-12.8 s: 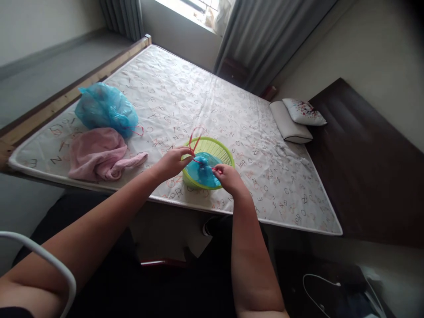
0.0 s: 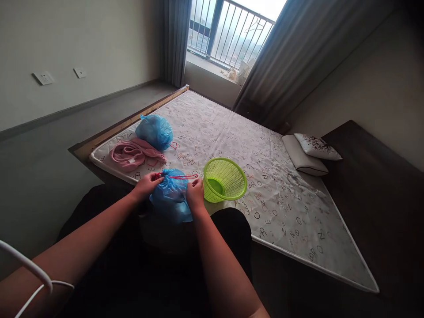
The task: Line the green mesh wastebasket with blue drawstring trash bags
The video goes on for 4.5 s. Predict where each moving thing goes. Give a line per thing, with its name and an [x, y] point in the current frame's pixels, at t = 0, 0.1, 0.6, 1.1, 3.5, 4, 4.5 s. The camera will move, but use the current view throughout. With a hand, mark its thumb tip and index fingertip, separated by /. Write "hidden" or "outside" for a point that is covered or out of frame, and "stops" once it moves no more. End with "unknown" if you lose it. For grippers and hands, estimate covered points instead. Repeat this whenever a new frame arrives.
blue drawstring trash bag: [171, 196] [171, 195] [166, 214] [173, 206] [164, 170] [169, 179] [179, 179]
left hand: [168, 178]/[163, 179] [168, 177]/[164, 179] [170, 189]/[170, 182] [165, 178]/[161, 179] unknown
right hand: [189, 184]/[190, 184] [186, 181]/[187, 185] [173, 195]/[175, 181] [192, 189]/[189, 190] [176, 183]/[191, 167] [171, 194]/[178, 173] [190, 173]/[191, 175]

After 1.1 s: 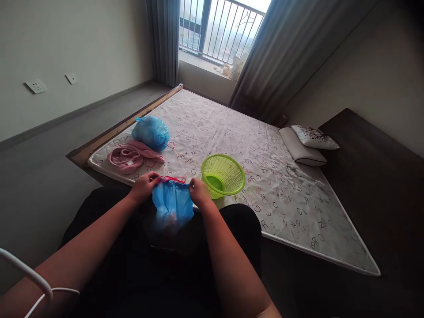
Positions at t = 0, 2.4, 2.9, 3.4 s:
blue drawstring trash bag: [172, 205] [161, 170] [167, 179] [177, 178]
right hand: [190, 188]/[188, 188] [173, 182]/[187, 166] [170, 193]/[175, 173] [187, 172]/[188, 174]

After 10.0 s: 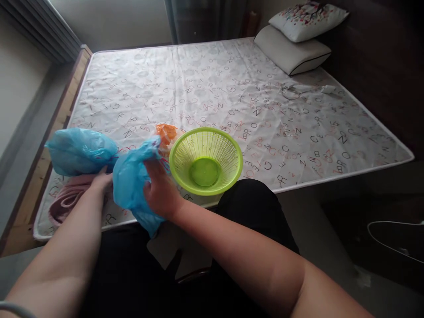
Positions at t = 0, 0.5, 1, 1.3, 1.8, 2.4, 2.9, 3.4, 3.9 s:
blue drawstring trash bag: [137, 183] [145, 176] [155, 179] stops
blue drawstring trash bag: [81, 151] [74, 172] [54, 236] [65, 287] outside outside outside outside outside
right hand: [146, 182]/[142, 158] [146, 193]/[155, 168] [120, 210]/[116, 201] [114, 220]/[111, 200] [131, 208]/[115, 206] [155, 186]/[150, 186] [141, 195]/[137, 194] [132, 209]/[136, 209] [136, 194]/[139, 195]

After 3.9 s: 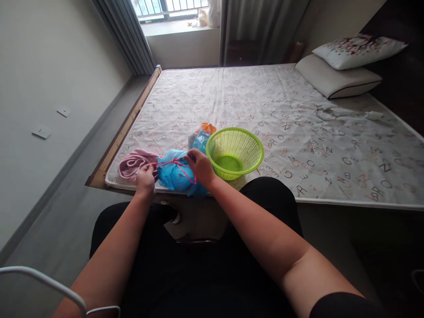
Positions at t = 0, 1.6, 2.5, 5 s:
blue drawstring trash bag: [176, 171] [185, 172] [185, 169] [164, 156]
left hand: [154, 162]/[155, 164] [167, 166]/[154, 156] [184, 182]/[177, 162] [156, 161]/[167, 163]
right hand: [185, 156]/[186, 158] [189, 178]/[191, 157] [183, 157]/[182, 155] [181, 158]/[193, 147]

